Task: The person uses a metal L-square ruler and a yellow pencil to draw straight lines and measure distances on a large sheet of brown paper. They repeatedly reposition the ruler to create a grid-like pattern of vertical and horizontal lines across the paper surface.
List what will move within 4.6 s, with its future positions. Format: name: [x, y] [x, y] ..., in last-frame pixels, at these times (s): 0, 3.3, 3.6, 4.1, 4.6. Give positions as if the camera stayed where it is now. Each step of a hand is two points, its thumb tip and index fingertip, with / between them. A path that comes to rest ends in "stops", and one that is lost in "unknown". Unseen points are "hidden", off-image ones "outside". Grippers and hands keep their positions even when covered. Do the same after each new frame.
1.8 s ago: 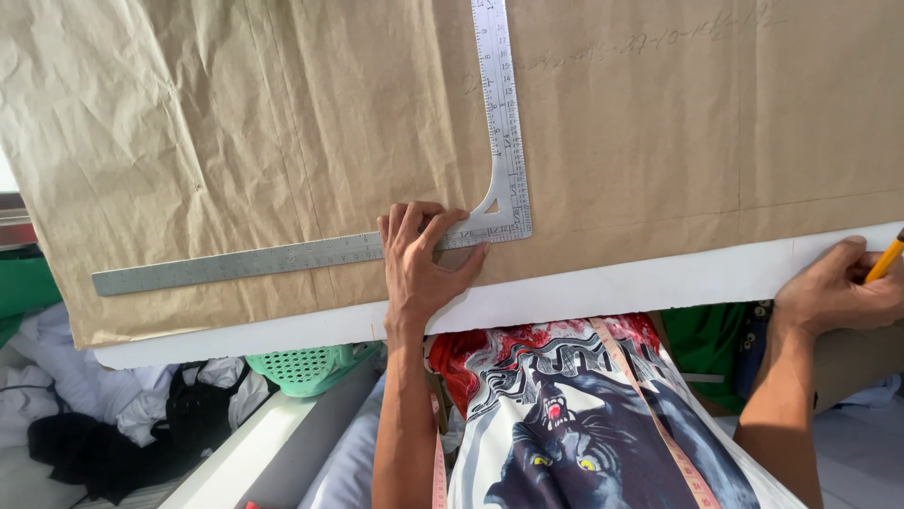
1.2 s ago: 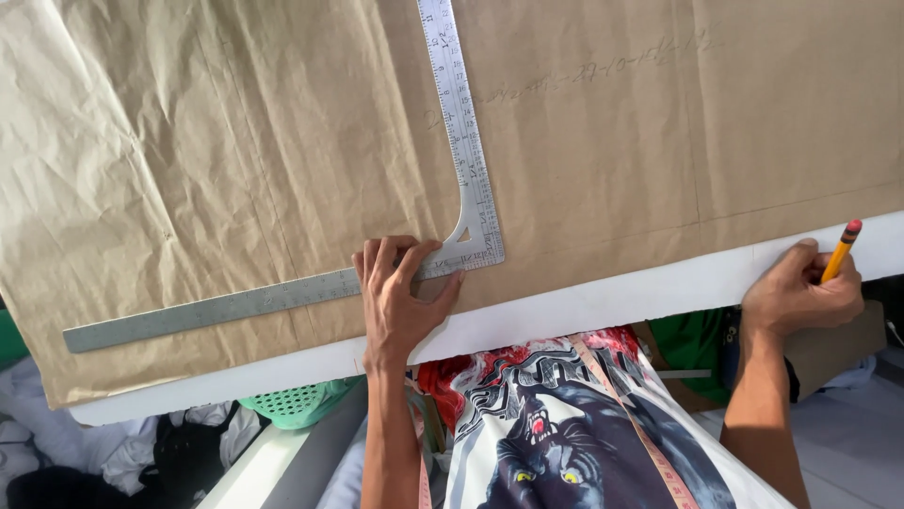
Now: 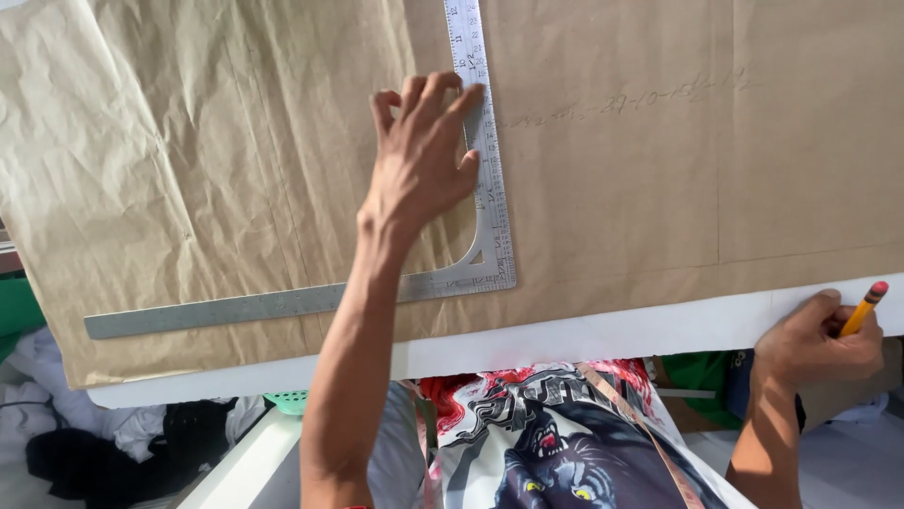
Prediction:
metal L-square ruler: [494, 266] [479, 243] [472, 235] [467, 223] [467, 222]
yellow pencil: [860, 312] outside outside outside outside
left hand: [465, 156]/[481, 89] [447, 147]/[463, 123] [456, 116]/[461, 115] [457, 109]/[459, 112] [447, 113]/[455, 102]
right hand: [839, 300]/[827, 322] outside outside outside outside

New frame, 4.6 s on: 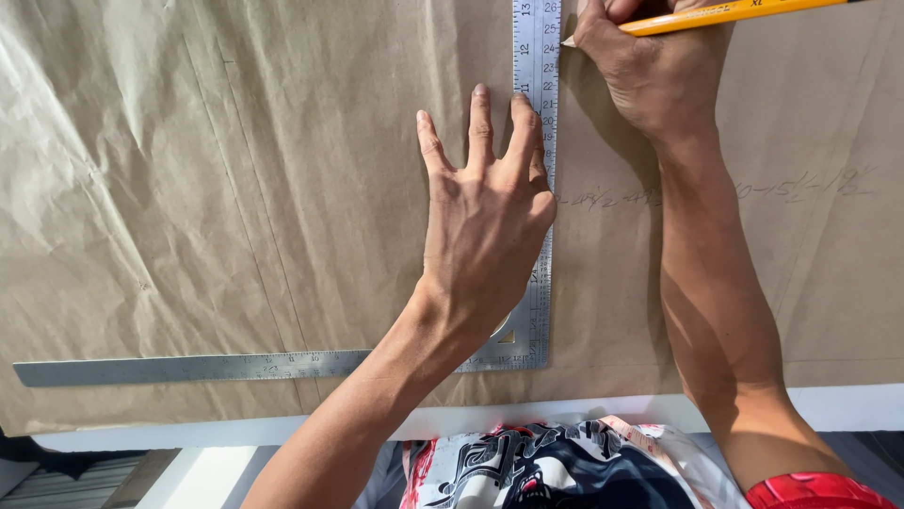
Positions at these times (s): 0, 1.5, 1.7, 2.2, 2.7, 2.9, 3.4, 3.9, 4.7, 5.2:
metal L-square ruler: [530, 344] [535, 342] [534, 349] [536, 354] [535, 350] [529, 337] [525, 321] [527, 325] [530, 327] [529, 319]
yellow pencil: [720, 14] [687, 18] [678, 13] outside [814, 344] [881, 442] [882, 420] [891, 290] [810, 492] hidden
left hand: [510, 192]/[523, 179] [520, 187]/[530, 145] [524, 187]/[527, 180] [505, 220]/[534, 158] [508, 211]/[536, 133] [500, 197]/[523, 143] [523, 223]/[528, 131] [516, 231]/[525, 143] [514, 235]/[529, 155] [513, 232]/[522, 149]
right hand: [588, 4]/[612, 30] [588, 2]/[611, 28] [596, 4]/[611, 34] [813, 81]/[849, 118] [808, 259]/[797, 235] outside/[896, 335] outside/[871, 381] [890, 291]/outside [860, 503]/[786, 466] unknown

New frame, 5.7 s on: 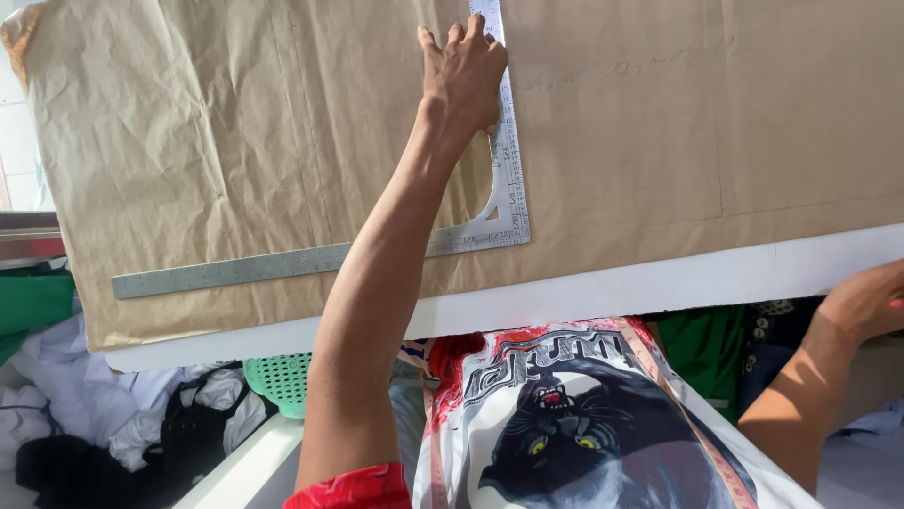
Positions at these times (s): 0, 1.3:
left hand: [486, 125]/[490, 64] [454, 263]/[433, 240]

